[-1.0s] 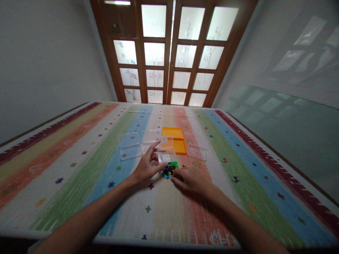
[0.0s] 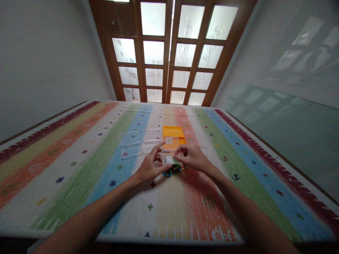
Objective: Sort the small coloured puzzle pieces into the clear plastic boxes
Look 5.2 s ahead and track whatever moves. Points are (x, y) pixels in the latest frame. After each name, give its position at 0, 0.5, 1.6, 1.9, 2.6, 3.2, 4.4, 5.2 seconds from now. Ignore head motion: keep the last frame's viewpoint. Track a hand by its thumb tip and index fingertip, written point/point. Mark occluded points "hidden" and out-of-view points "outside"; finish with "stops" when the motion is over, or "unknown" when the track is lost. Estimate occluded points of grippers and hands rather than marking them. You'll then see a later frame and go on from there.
right hand: (174, 157)/(175, 159) (178, 158)/(173, 159) (177, 177)/(173, 179) (177, 176)/(174, 176) (178, 175)/(176, 177) (177, 175)/(176, 178) (180, 158)/(177, 160) (186, 171)/(179, 173)

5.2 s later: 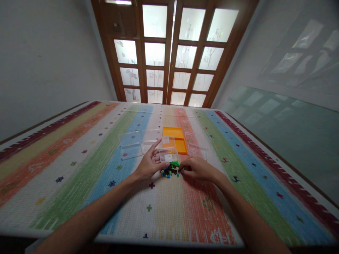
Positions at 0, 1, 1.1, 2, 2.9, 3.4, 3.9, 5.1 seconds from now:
right hand: (185, 172)/(178, 174) (183, 173)/(178, 173) (183, 173)/(178, 174) (178, 155)/(177, 157) (178, 160)/(177, 162) (182, 174)/(177, 176) (181, 173)/(177, 174) (173, 156)/(169, 157)

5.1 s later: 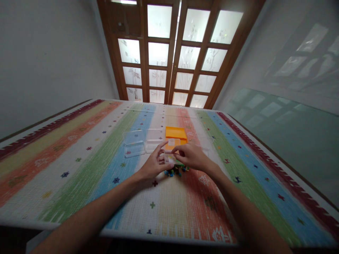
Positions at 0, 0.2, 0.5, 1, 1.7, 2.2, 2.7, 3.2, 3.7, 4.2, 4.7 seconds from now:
small clear plastic hinged box with white label: (172, 153) (171, 152) (172, 152) (172, 152) (170, 149) (167, 146) (166, 146) (167, 146) (167, 146) (168, 148) (174, 155)
left hand: (174, 166)/(168, 141) (174, 165)/(167, 141) (174, 166)/(167, 142) (174, 165)/(167, 142) (173, 163)/(164, 138) (170, 160)/(159, 136) (170, 159)/(160, 135) (170, 159)/(160, 136) (170, 160)/(160, 136) (171, 162)/(162, 138) (177, 170)/(169, 142)
right hand: (176, 155)/(172, 156) (181, 154)/(177, 154) (175, 171)/(169, 156) (175, 171)/(169, 155) (183, 165)/(180, 162) (182, 171)/(173, 169) (185, 173)/(179, 174) (185, 172)/(181, 173) (184, 171)/(180, 172) (184, 159)/(182, 161) (182, 157)/(180, 159)

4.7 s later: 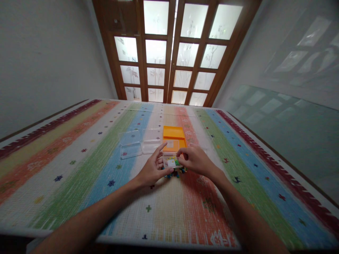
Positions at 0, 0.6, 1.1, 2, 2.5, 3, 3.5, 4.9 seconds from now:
small clear plastic hinged box with white label: (171, 155) (171, 155) (171, 155) (170, 154) (164, 147) stops
left hand: (174, 171)/(166, 142) (175, 171)/(166, 142) (175, 171)/(166, 143) (174, 169)/(165, 141) (168, 160)/(159, 136) stops
right hand: (180, 157)/(177, 159) (182, 156)/(178, 158) (180, 162)/(177, 162) (182, 166)/(175, 157) (174, 177)/(166, 175) (173, 179)/(167, 179) stops

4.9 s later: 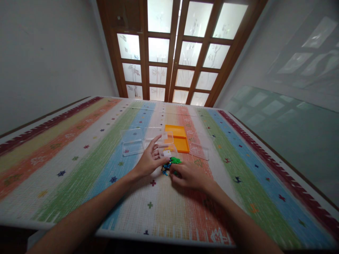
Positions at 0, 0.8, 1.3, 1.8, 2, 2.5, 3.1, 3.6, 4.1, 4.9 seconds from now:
left hand: (170, 159)/(161, 135) (174, 166)/(167, 139) (172, 164)/(164, 139) (170, 160)/(162, 136) (170, 160)/(162, 136) (170, 160)/(162, 137) (170, 160)/(162, 137) (170, 160)/(162, 137) (171, 161)/(162, 137) (173, 165)/(166, 139)
right hand: (174, 176)/(171, 176) (172, 156)/(167, 158) (178, 156)/(179, 159) (183, 173)/(176, 173) (184, 171)/(177, 173) (180, 169)/(178, 172) (179, 170)/(177, 173) (179, 171)/(177, 173) (183, 159)/(183, 162) (174, 155)/(170, 157)

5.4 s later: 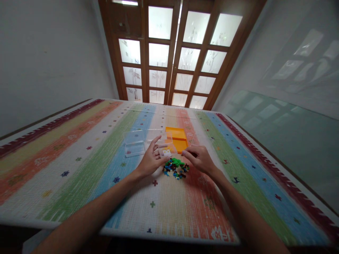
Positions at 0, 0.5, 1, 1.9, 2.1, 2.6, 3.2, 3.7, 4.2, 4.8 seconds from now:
right hand: (182, 152)/(184, 161) (178, 170)/(171, 168) (175, 170)/(170, 171) (173, 169)/(169, 171) (173, 171)/(169, 172) (174, 171)/(171, 173) (177, 167)/(176, 169) (169, 157)/(166, 158) (176, 148)/(175, 154) (173, 165)/(171, 166)

